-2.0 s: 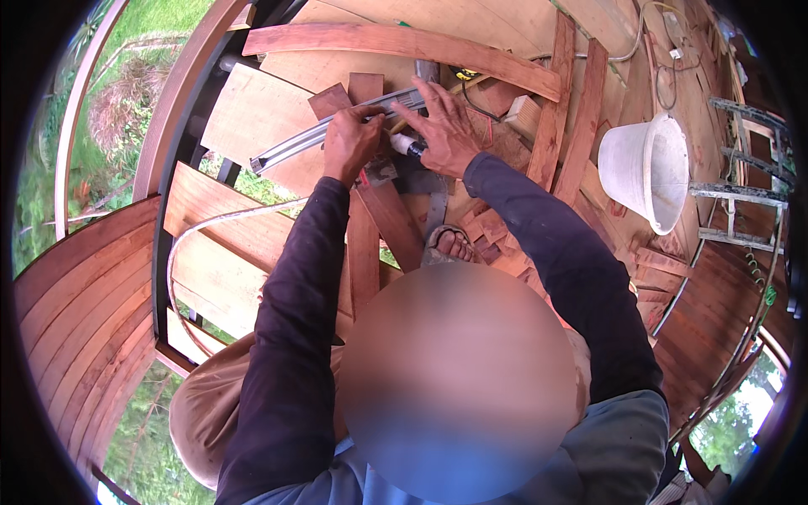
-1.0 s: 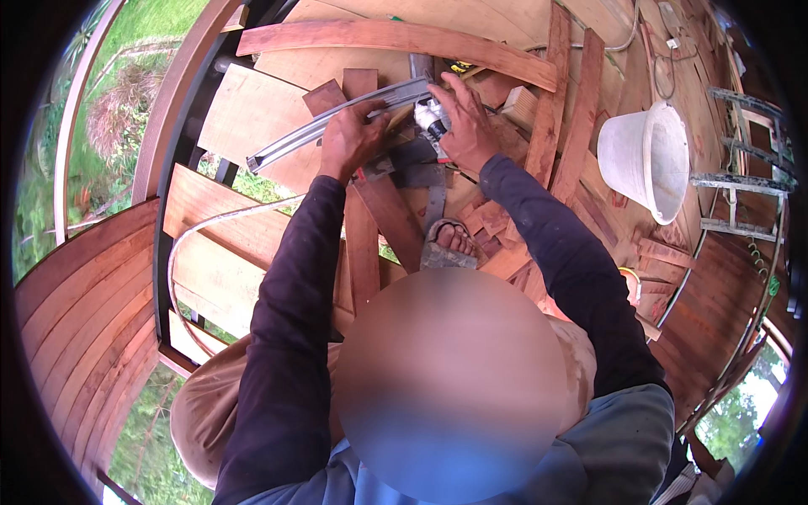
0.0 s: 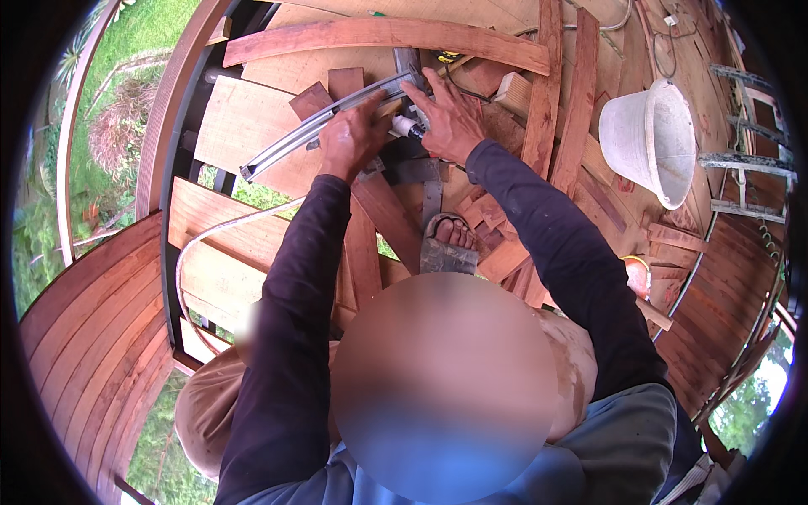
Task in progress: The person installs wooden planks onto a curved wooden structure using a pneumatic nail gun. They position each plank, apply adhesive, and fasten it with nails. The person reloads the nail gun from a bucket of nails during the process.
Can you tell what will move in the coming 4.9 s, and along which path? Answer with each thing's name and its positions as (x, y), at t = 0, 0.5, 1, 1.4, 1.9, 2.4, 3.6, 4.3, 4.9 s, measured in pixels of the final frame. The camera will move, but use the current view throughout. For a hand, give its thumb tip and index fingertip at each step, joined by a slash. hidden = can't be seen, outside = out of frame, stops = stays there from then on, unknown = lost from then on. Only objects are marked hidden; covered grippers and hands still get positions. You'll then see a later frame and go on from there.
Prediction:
pneumatic nail gun: (389, 114) (390, 112) (402, 120) (404, 124) (401, 125) (395, 124) (405, 124) (389, 105) (396, 120)
white plastic bucket: (649, 143) (649, 143) (649, 143) (660, 142) (637, 196) (616, 193) (621, 194) (632, 200) (632, 200)
strip of nails: hidden hidden hidden hidden hidden hidden (623, 188) (459, 122) hidden
left hand: (389, 119)/(382, 94) (393, 119)/(386, 93) (398, 117)/(383, 91) (391, 106)/(380, 91) (390, 101)/(383, 88) (372, 93)/(369, 84) (381, 89)/(380, 79) (457, 133)/(457, 134) (365, 92)/(360, 86)
right hand: (427, 127)/(409, 83) (422, 124)/(410, 83) (527, 101)/(536, 59) (636, 159)/(641, 155) (627, 189)/(619, 187) (616, 174)/(618, 165) (634, 191)/(628, 183) (498, 139)/(475, 113) (483, 122)/(457, 107)

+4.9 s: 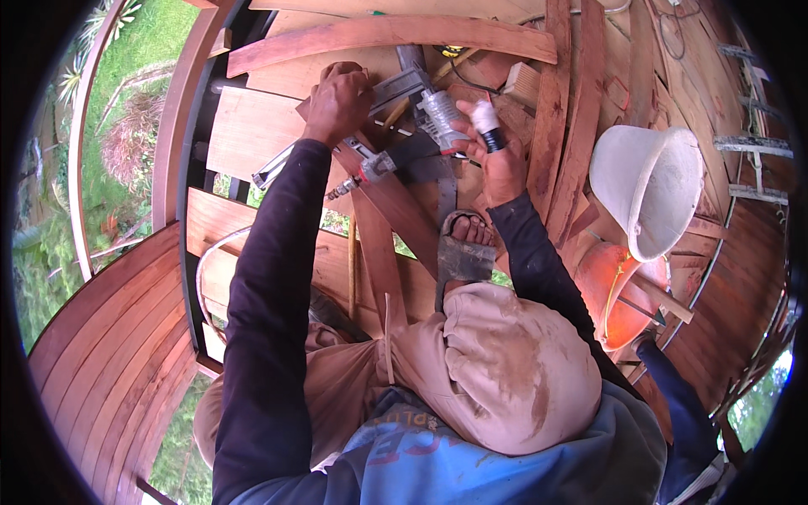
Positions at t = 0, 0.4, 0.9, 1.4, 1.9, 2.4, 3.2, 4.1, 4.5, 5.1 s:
left hand: (368, 94)/(363, 88) (373, 91)/(367, 88) (373, 99)/(374, 89) (376, 99)/(387, 87) (375, 103)/(384, 91) (365, 127)/(386, 95) (376, 119)/(394, 101) (373, 110)/(389, 96) (377, 106)/(394, 97) (367, 108)/(376, 95)
right hand: (489, 116)/(462, 103) (519, 120)/(450, 112) (506, 128)/(452, 118) (498, 128)/(450, 122) (490, 134)/(446, 130) (487, 143)/(444, 132) (491, 136)/(458, 128) (490, 137)/(452, 133) (483, 138)/(451, 135) (480, 137)/(450, 135)

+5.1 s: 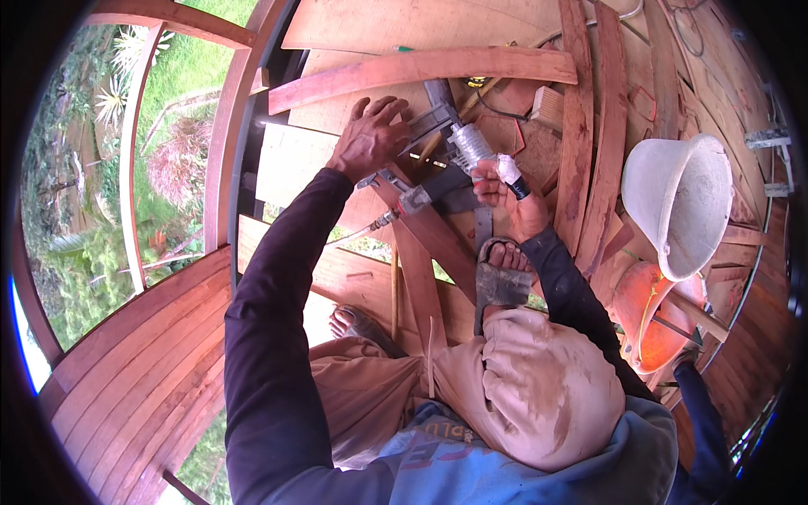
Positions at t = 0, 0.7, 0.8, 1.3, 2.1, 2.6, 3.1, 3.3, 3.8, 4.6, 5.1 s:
left hand: (403, 142)/(410, 130) (398, 141)/(417, 128) (397, 140)/(417, 126) (391, 136)/(416, 122) (403, 136)/(416, 122) (410, 134)/(428, 119) (413, 136)/(428, 118) (407, 133)/(422, 114) (412, 135)/(415, 113) (418, 131)/(426, 112) (408, 122)/(422, 104)

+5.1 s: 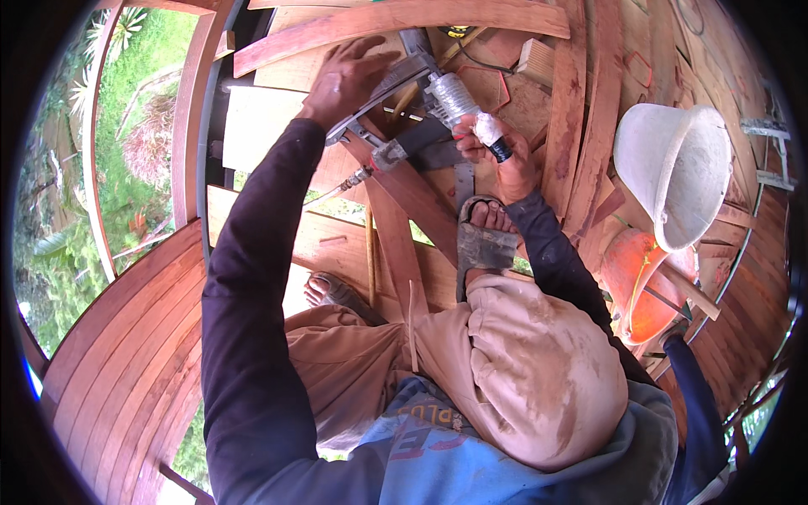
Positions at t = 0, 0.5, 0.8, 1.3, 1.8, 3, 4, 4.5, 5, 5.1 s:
pneumatic nail gun: (404, 104) (392, 112) (389, 113) (396, 108) (404, 104) (417, 109) stops
left hand: (381, 74)/(397, 55) (267, 142)/(255, 139) (284, 174)/(272, 178) (326, 157)/(298, 158) (358, 138)/(327, 132) (355, 143)/(332, 142) (354, 139)/(339, 121) (359, 140)/(341, 132) (362, 140)/(346, 128) (364, 138)/(346, 118)
right hand: (492, 125)/(466, 121) (407, 171)/(399, 149) (395, 160)/(396, 143) (399, 154)/(397, 141) (399, 151)/(397, 140) (409, 157)/(410, 148) (409, 151)/(411, 145) (412, 151)/(413, 145) (412, 153)/(408, 144) (410, 151)/(406, 143)

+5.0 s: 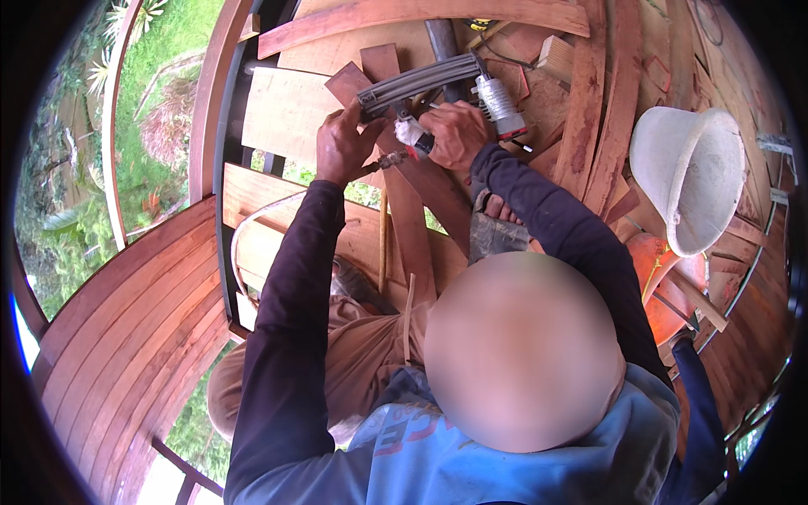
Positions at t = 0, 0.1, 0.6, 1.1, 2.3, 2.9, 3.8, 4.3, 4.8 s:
pneumatic nail gun: (442, 101) (442, 100) (441, 100) (439, 102) (178, 244) (174, 254) (173, 252) (177, 249) (179, 247)
left hand: (383, 123)/(369, 110) (386, 121)/(369, 100) (382, 99)/(375, 100) (381, 113)/(370, 109) (109, 211)/(101, 214) (130, 202)/(127, 191) (127, 200)/(123, 208) stops
right hand: (432, 138)/(428, 129) (431, 137)/(427, 128) (483, 150)/(465, 149) (495, 114)/(469, 110) (180, 260)/(178, 239) (186, 276)/(180, 265) (187, 273)/(179, 265) (196, 271)/(177, 254) (194, 273)/(180, 256)

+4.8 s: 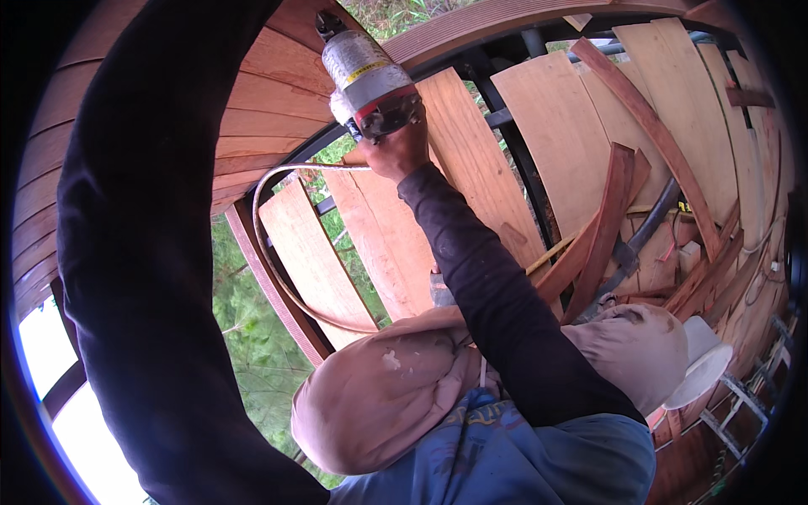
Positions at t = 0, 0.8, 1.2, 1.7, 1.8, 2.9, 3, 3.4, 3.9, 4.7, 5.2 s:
pneumatic nail gun: (367, 83) (524, 177) stops
reddish-brown wooden plank: (607, 227) (607, 227) (607, 227) (606, 228) (599, 227) (710, 237) (762, 246) hidden hidden hidden hidden
left hand: outside outside outside (333, 5)/outside (331, 7)/outside (337, 7)/outside (335, 9)/outside (359, 16)/outside (659, 40)/outside outside outside
right hand: (347, 129)/(359, 94) (544, 170)/(527, 163) (519, 199)/(516, 209) (611, 188)/(621, 188) (604, 198)/(621, 197) (740, 178)/(733, 140) unknown

